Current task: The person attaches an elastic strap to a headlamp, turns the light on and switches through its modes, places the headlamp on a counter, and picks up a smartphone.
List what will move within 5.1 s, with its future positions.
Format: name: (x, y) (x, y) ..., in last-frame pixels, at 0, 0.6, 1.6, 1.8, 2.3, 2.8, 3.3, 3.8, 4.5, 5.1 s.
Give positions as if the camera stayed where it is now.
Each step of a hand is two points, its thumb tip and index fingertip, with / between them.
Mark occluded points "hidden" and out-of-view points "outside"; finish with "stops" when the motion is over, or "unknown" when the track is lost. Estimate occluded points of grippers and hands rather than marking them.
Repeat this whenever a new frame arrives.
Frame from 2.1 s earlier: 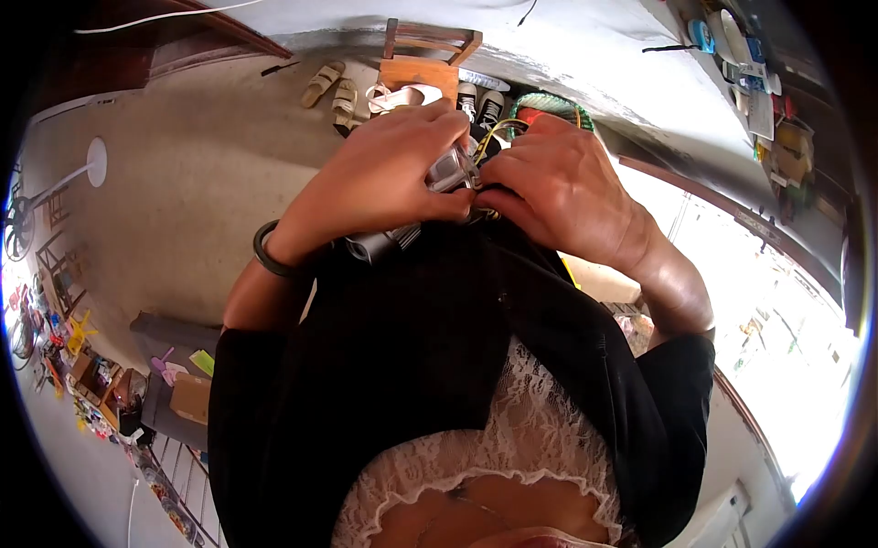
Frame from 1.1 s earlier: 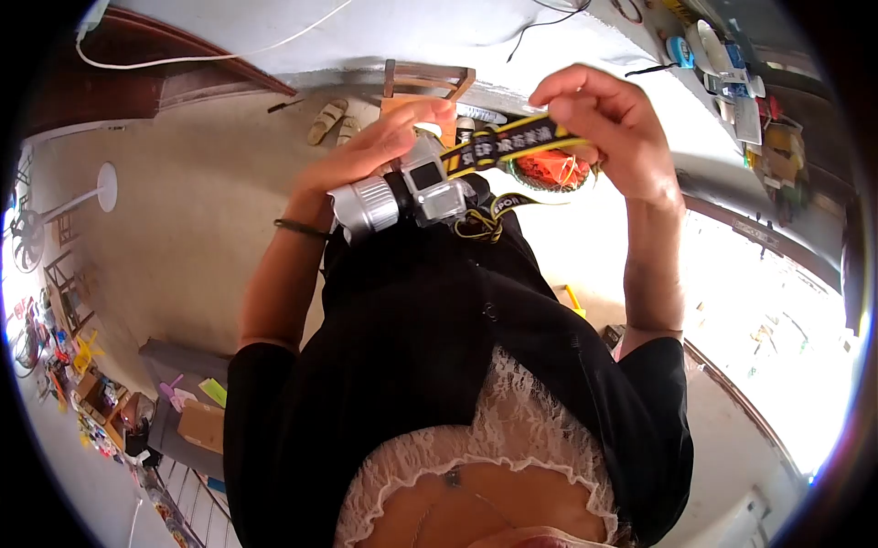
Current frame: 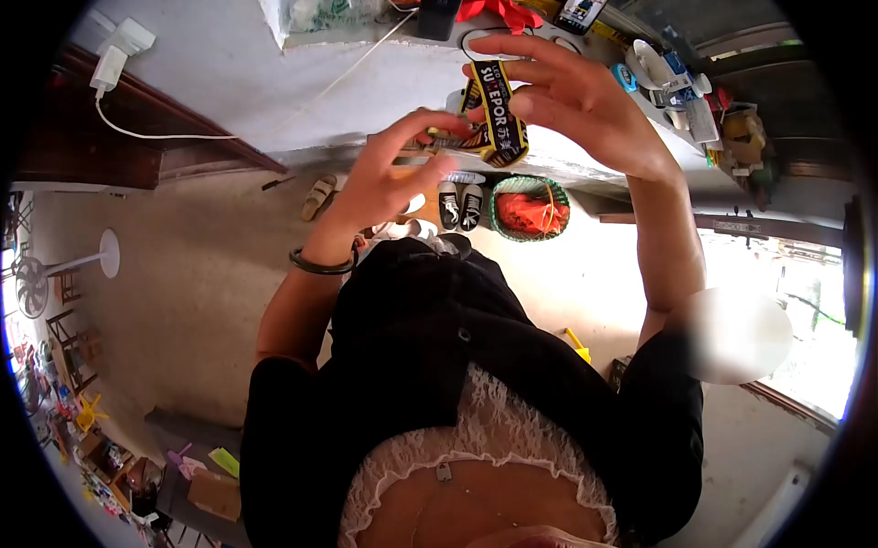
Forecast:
silver headlamp with black and yellow strap: (480, 123) (467, 159) (477, 134) (463, 126) (422, 120) (391, 108) (420, 114) (412, 112) (405, 124) (368, 119)
left hand: (460, 162)/(459, 125) (464, 85)/(451, 69) (402, 141)/(429, 180) (400, 145)/(478, 180) (386, 93)/(436, 91) (366, 72)/(389, 79) (381, 72)/(408, 76) (420, 116)/(398, 66) (370, 99)/(406, 101) (315, 93)/(363, 85)
right hand: (512, 102)/(480, 47) (483, 128)/(474, 73) (517, 51)/(511, 26) (518, 95)/(495, 49) (595, 201)/(592, 163) (518, 215)/(546, 196) (520, 215)/(543, 202) (532, 230)/(551, 211) (571, 177)/(585, 150) (547, 170)/(515, 159)

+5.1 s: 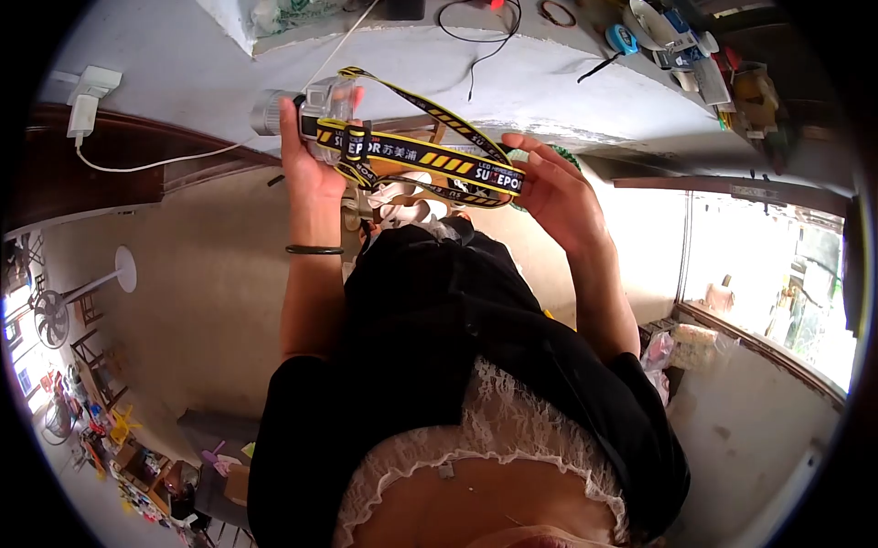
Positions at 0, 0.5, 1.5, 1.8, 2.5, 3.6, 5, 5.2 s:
silver headlamp with black and yellow strap: (336, 121) (336, 128) (381, 140) (432, 139) (474, 131) (429, 131) (435, 130) (414, 157)
left hand: (278, 103)/(330, 82) (281, 114)/(334, 92) (337, 118)/(373, 114) (410, 136)/(447, 149) (492, 160)/(490, 103) (466, 13)/(482, 5) (338, 105)/(371, 97) (352, 79)/(407, 71)
right hand: (539, 152)/(503, 142) (509, 164)/(464, 180) (552, 126)/(469, 107) (543, 87)/(461, 76) (520, 105)/(487, 111) (433, 148)/(450, 115) (465, 148)/(473, 114) (456, 177)/(444, 145)

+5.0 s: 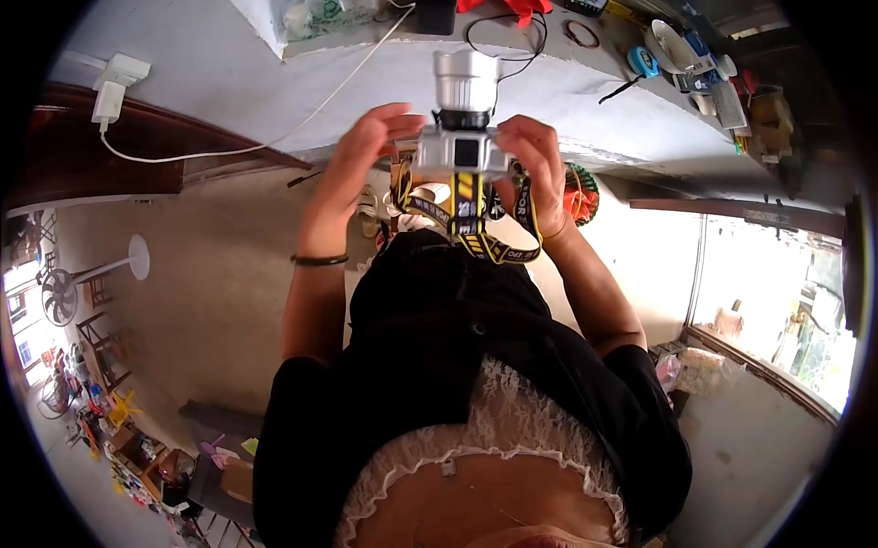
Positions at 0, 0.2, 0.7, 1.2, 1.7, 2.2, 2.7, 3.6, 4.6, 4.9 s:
silver headlamp with black and yellow strap: (462, 148) (442, 173) (457, 199) (493, 192) (503, 177) (492, 161) (488, 160) (475, 178) (469, 174) (469, 169)
left hand: (370, 116)/(401, 110) (387, 93)/(438, 88) (451, 148)/(464, 117) (461, 152)/(467, 109) (488, 149)/(465, 103) (469, 139)/(468, 100) (487, 188)/(476, 135) (469, 224)/(461, 138) (454, 195)/(443, 126) (457, 194)/(445, 126)
right hand: (490, 166)/(500, 135) (479, 194)/(471, 164) (486, 212)/(488, 187) (501, 218)/(529, 170) (511, 197)/(473, 168) (513, 166)/(506, 127) (526, 172)/(519, 133) (513, 184)/(505, 145) (499, 184)/(496, 148) (500, 181)/(495, 148)

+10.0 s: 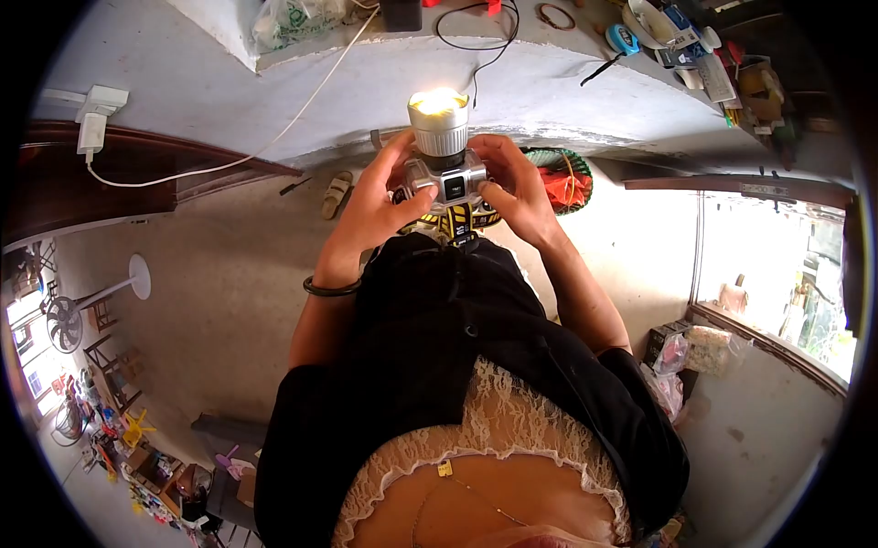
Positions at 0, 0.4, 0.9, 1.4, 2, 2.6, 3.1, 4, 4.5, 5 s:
right hand: (485, 186)/(472, 144) (486, 190)/(474, 144) (490, 192)/(478, 146) (490, 192)/(481, 149) (486, 197)/(477, 149) (484, 197)/(475, 152) (484, 198)/(475, 154) (485, 199)/(478, 156) (482, 201)/(475, 158) (475, 204)/(474, 159)

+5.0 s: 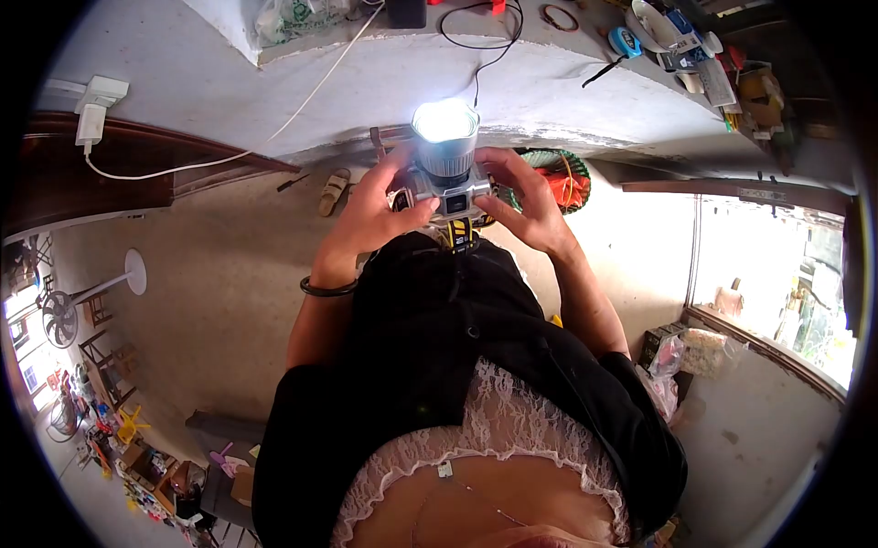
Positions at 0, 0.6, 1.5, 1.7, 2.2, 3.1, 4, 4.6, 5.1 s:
silver headlamp with black and yellow strap: (451, 182) (451, 182) (452, 179) (459, 157) (514, 88) (695, 56) (697, 17) (669, 13) (651, 16)
left hand: (432, 205)/(427, 143) (434, 201)/(425, 141) (437, 198)/(423, 135) (437, 155)/(432, 125) (497, 96)/(490, 63) (644, 73)/(632, 28) (544, 139)/(544, 131) (542, 147)/(539, 141) (525, 147)/(525, 142)
right hand: (477, 202)/(477, 157) (477, 200)/(477, 156) (477, 204)/(477, 151) (482, 197)/(488, 137) (545, 158)/(556, 120) (716, 78)/(704, 70) (708, 28)/(702, 19) (678, 21)/(672, 21) (661, 20)/(664, 31)

